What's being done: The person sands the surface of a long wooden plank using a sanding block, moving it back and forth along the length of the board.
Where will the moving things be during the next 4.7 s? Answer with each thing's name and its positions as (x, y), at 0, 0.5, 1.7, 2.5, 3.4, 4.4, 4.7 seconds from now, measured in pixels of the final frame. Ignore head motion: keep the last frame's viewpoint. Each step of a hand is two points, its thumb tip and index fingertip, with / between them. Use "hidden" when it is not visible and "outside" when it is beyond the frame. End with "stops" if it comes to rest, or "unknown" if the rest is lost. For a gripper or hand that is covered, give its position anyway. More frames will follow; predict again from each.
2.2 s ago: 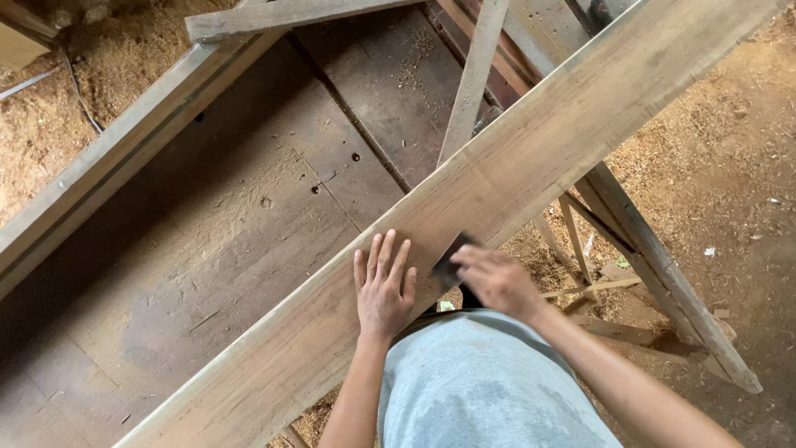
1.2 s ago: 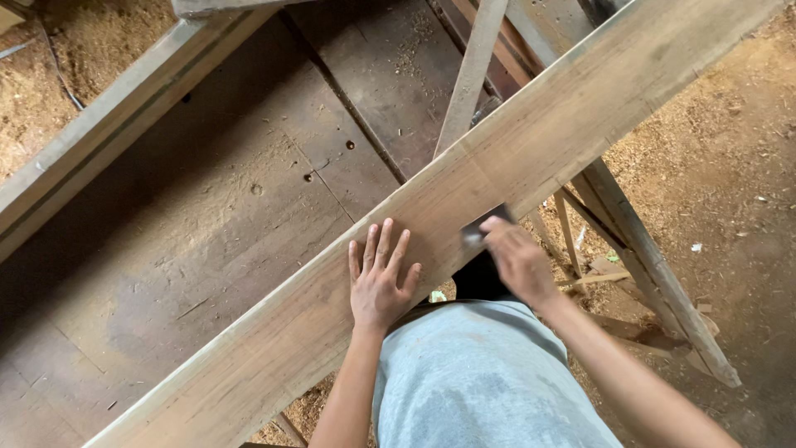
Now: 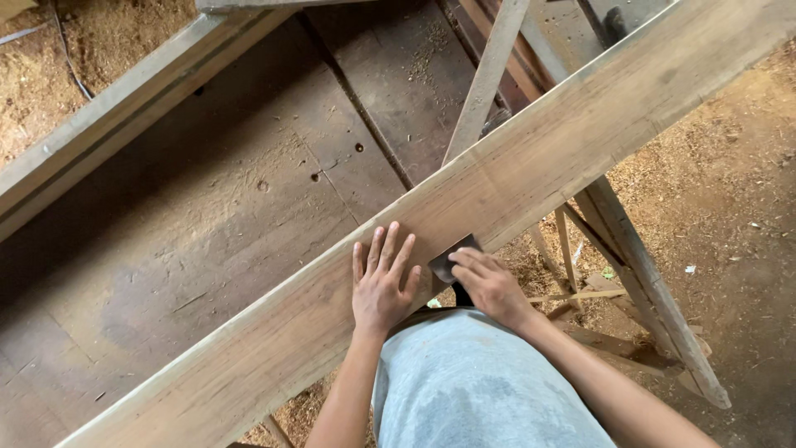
dark sandpaper piece: (455, 259) (486, 231) (503, 221) (505, 214) (447, 210) (484, 173) (439, 201)
left hand: (418, 268)/(411, 235) (419, 267)/(412, 234) (420, 267)/(412, 235) (420, 272)/(412, 239) (408, 256)/(393, 233) (389, 273)/(385, 242) (387, 279)/(384, 247)
right hand: (471, 267)/(465, 259) (480, 245)/(477, 242) (489, 246)/(479, 238) (488, 225)/(481, 220) (465, 222)/(454, 213) (457, 200)/(450, 201) (440, 216)/(432, 209)

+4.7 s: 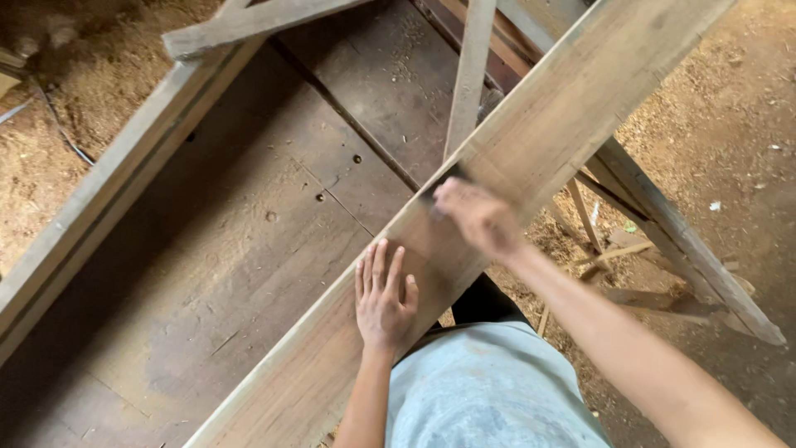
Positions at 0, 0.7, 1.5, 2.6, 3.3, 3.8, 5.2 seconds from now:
dark sandpaper piece: (443, 189) (434, 215) (478, 161) (529, 110) (578, 56) (606, 31) outside
left hand: (409, 277)/(399, 247) (414, 276)/(404, 245) (459, 214)/(434, 188) (498, 210)/(471, 178) (527, 167)/(506, 138) (566, 130)/(541, 100) (577, 116)/(556, 86)
right hand: (447, 204)/(438, 198) (448, 220)/(433, 215) (495, 168)/(483, 161) (521, 137)/(513, 131) (585, 78)/(573, 68) (597, 61)/(583, 61) outside

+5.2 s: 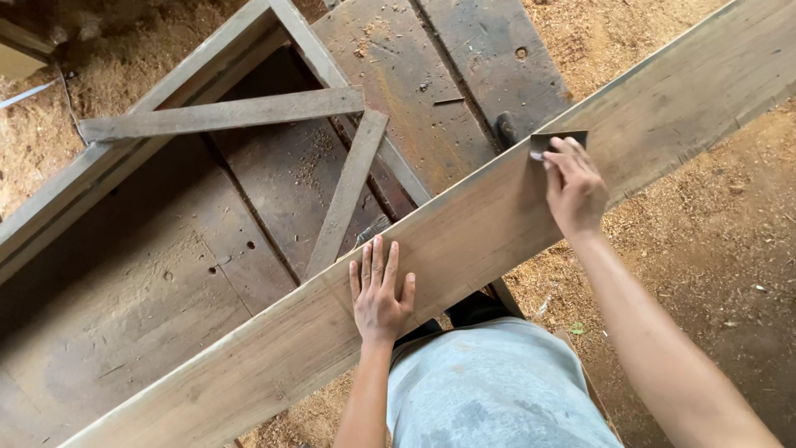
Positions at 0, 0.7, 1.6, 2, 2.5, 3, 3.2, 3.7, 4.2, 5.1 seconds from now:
dark sandpaper piece: (558, 146) (435, 226) (380, 259) (375, 254) (373, 261) (402, 240) (414, 232) (402, 239) (410, 241) (484, 175)
left hand: (410, 275)/(393, 243) (382, 292)/(364, 268) (354, 292)/(343, 272) (345, 299)/(337, 277) (341, 300)/(333, 277) (342, 301)/(335, 278) (343, 299)/(336, 276) (348, 298)/(342, 276) (382, 284)/(376, 252) (392, 280)/(384, 246)
right hand: (532, 164)/(526, 161) (443, 237)/(438, 232) (402, 270)/(390, 264) (391, 261)/(384, 255) (384, 272)/(381, 266) (402, 255)/(397, 251) (406, 249)/(402, 248) (408, 248)/(400, 241) (418, 243)/(409, 242) (478, 188)/(473, 186)

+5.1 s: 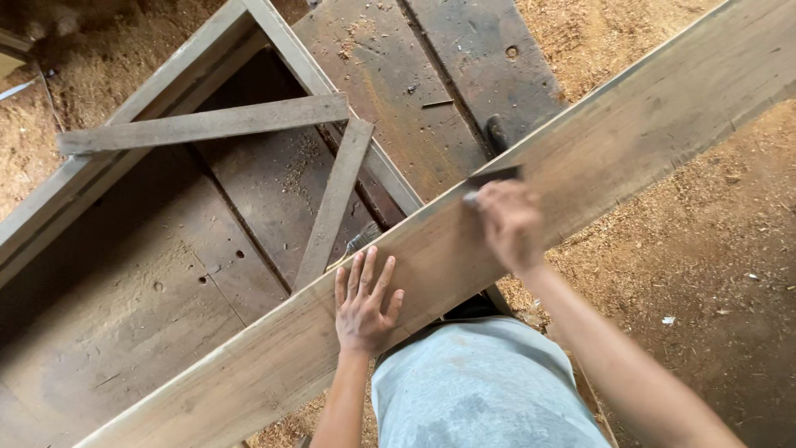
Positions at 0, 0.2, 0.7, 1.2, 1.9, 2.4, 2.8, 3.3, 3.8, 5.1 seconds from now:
dark sandpaper piece: (494, 184) (475, 200) (501, 195) (470, 238) (477, 228) (421, 267) (412, 271) (447, 252) (468, 247) (404, 279)
left hand: (400, 291)/(392, 257) (400, 291)/(390, 257) (422, 283)/(410, 247) (438, 284)/(427, 250) (428, 284)/(420, 253) (379, 306)/(373, 283) (374, 307)/(369, 281) stops
right hand: (487, 198)/(482, 195) (470, 221)/(464, 216) (474, 223)/(472, 217) (472, 254)/(470, 246) (467, 248)/(458, 241) (432, 269)/(424, 265) (425, 275)/(419, 267) (439, 264)/(433, 257) (450, 269)/(449, 263) (414, 293)/(405, 280)

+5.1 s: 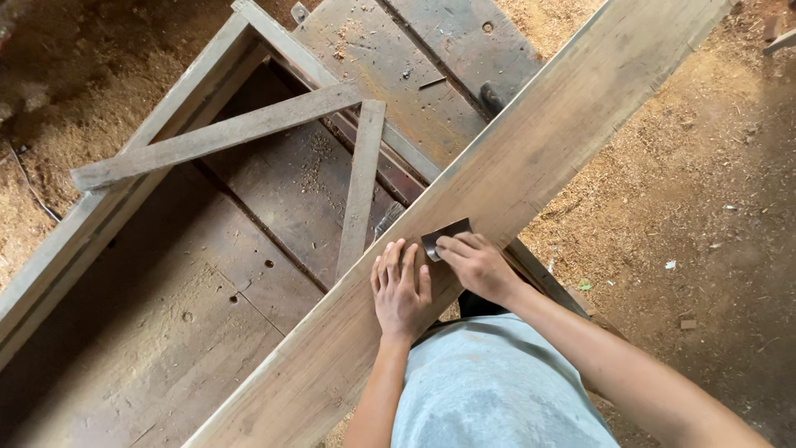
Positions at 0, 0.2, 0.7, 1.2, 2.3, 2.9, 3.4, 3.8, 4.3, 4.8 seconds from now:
dark sandpaper piece: (446, 239) (484, 202) (458, 239) (469, 235) (487, 221) (485, 239) (512, 216) (509, 220) (502, 220) (452, 273)
left hand: (424, 269)/(411, 245) (425, 270)/(414, 245) (428, 270)/(416, 242) (435, 264)/(429, 240) (440, 255)/(431, 234) (439, 255)/(429, 233) (436, 255)/(427, 234) (436, 253)/(427, 232) (434, 269)/(427, 246) (421, 269)/(423, 250)
right hand: (459, 249)/(447, 239) (472, 228)/(468, 219) (459, 253)/(455, 250) (470, 248)/(467, 247) (486, 236)/(480, 232) (498, 242)/(487, 241) (506, 228)/(512, 237) (500, 230)/(511, 239) (490, 244)/(492, 245) (455, 282)/(453, 272)

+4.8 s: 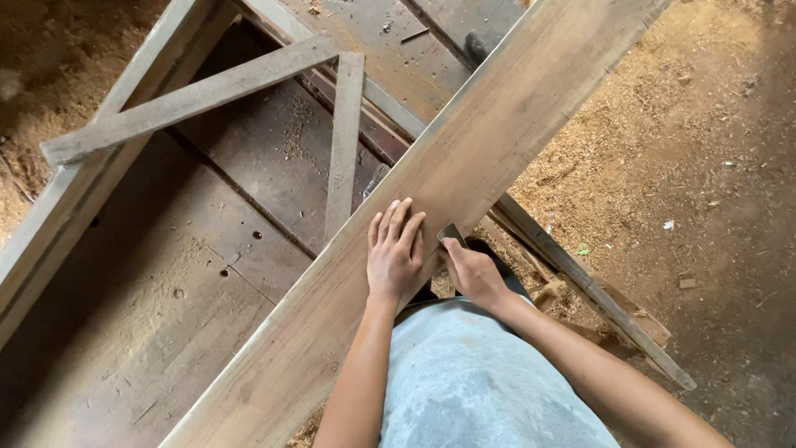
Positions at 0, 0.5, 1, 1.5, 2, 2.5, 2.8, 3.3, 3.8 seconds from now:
dark sandpaper piece: (450, 236) (471, 218) (457, 222) (465, 199) (521, 154) (568, 83) (528, 142) (518, 137) (475, 168)
left hand: (419, 235)/(419, 216) (418, 239)/(420, 218) (422, 237)/(422, 215) (423, 237)/(421, 219) (423, 223)/(418, 213) (477, 185)/(470, 166) (485, 173)/(478, 154) (455, 206)/(451, 196) (426, 235)/(421, 222)
right hand: (454, 245)/(452, 236) (459, 235)/(459, 236) (459, 232)/(455, 237) (461, 204)/(458, 201) (510, 172)/(506, 164) (547, 109)/(548, 106) (526, 148)/(524, 145) (509, 164)/(506, 167) (486, 184)/(483, 186)

